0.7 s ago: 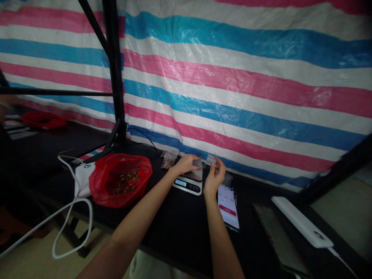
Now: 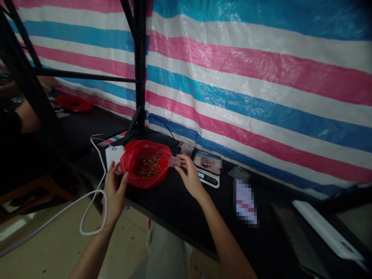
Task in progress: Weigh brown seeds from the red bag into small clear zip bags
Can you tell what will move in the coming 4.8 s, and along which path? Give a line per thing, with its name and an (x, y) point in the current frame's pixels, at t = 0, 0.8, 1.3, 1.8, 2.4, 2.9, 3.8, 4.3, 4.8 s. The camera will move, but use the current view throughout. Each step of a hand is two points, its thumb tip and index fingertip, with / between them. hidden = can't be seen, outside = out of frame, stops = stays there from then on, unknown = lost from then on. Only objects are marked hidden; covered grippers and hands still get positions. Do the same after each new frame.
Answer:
red plastic bag of seeds: (146, 164) (154, 164) (152, 164) (152, 163) (148, 166) stops
small clear scoop bag: (175, 162) (160, 161) (154, 165) (156, 167) (186, 149) (234, 154) (226, 154) (223, 154) (229, 154)
left hand: (129, 176)/(119, 164) (136, 163)/(139, 162) (137, 164)/(137, 159) (137, 162)/(137, 157) (152, 174)/(145, 165) (220, 170)/(222, 158) (219, 164)/(219, 152) (220, 161)/(219, 152) (218, 159)/(218, 151)
right hand: (177, 167)/(176, 156) (170, 166)/(161, 158) (161, 167)/(154, 163) (160, 171)/(153, 163) (188, 153)/(189, 144) (237, 158)/(238, 152) (232, 157)/(232, 153) (229, 155)/(225, 149) (233, 157)/(233, 152)

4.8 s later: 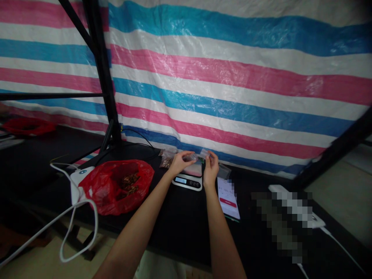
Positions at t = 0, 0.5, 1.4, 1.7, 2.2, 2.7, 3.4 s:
small clear scoop bag: (205, 154) (209, 156) (208, 159) (208, 158) (206, 159) (163, 161) hidden
clear zip bag with seeds: (189, 159) (193, 167) (189, 166) stops
left hand: (196, 162)/(195, 154) (192, 160)/(192, 152) (180, 154)/(181, 155) (180, 154)/(181, 154) (179, 154)/(181, 155) (109, 206)/(112, 200) (105, 200)/(101, 192)
right hand: (208, 157)/(209, 152) (210, 158)/(215, 157) (208, 158)/(211, 155) (207, 159)/(212, 156) (207, 159)/(211, 156) (167, 167)/(166, 159) (132, 174)/(129, 175)

